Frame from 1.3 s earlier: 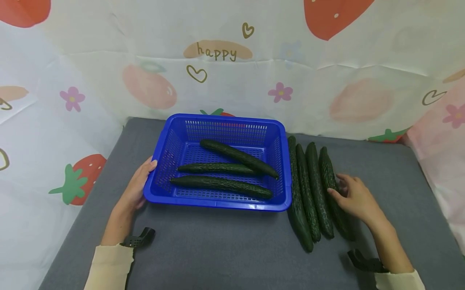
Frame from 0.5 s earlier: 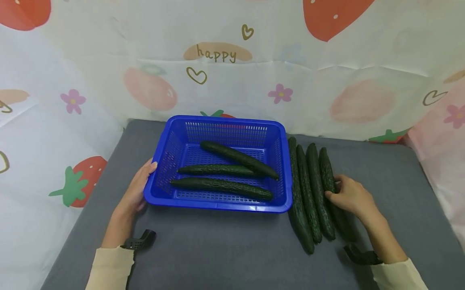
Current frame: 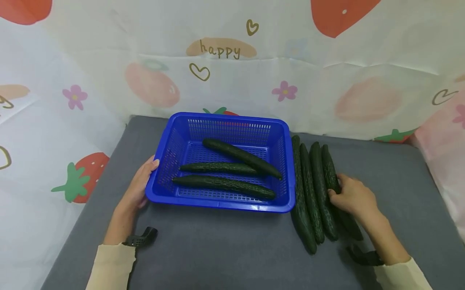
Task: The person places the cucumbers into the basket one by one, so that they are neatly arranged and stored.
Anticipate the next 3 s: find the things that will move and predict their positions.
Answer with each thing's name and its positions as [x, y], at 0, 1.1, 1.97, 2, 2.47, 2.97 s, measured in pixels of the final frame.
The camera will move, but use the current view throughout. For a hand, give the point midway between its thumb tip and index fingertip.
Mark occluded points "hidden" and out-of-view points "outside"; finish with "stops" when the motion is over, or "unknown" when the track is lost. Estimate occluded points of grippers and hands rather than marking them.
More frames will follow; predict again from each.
bumpy cucumber with a narrow tip: [336, 193] [336, 194] [336, 194] [336, 194] [338, 196] [336, 179]

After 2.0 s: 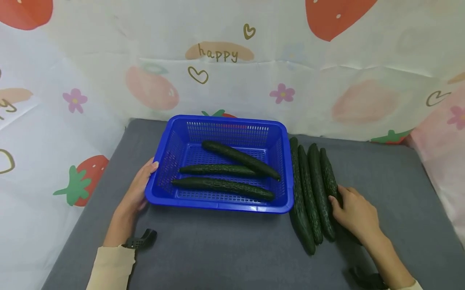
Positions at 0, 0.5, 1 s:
bumpy cucumber with a narrow tip: [334, 195] [336, 197] [334, 180]
right hand: [323, 190] [326, 188] [323, 178]

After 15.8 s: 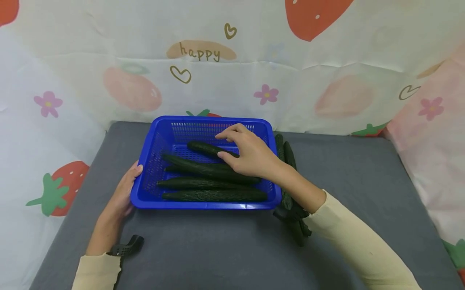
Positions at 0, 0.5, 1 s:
right hand: [215, 147] [227, 149] [239, 146]

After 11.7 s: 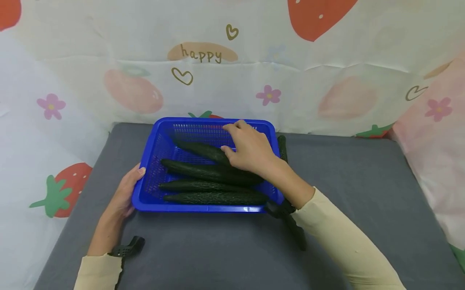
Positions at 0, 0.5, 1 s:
right hand: [219, 141] [238, 143] [248, 147]

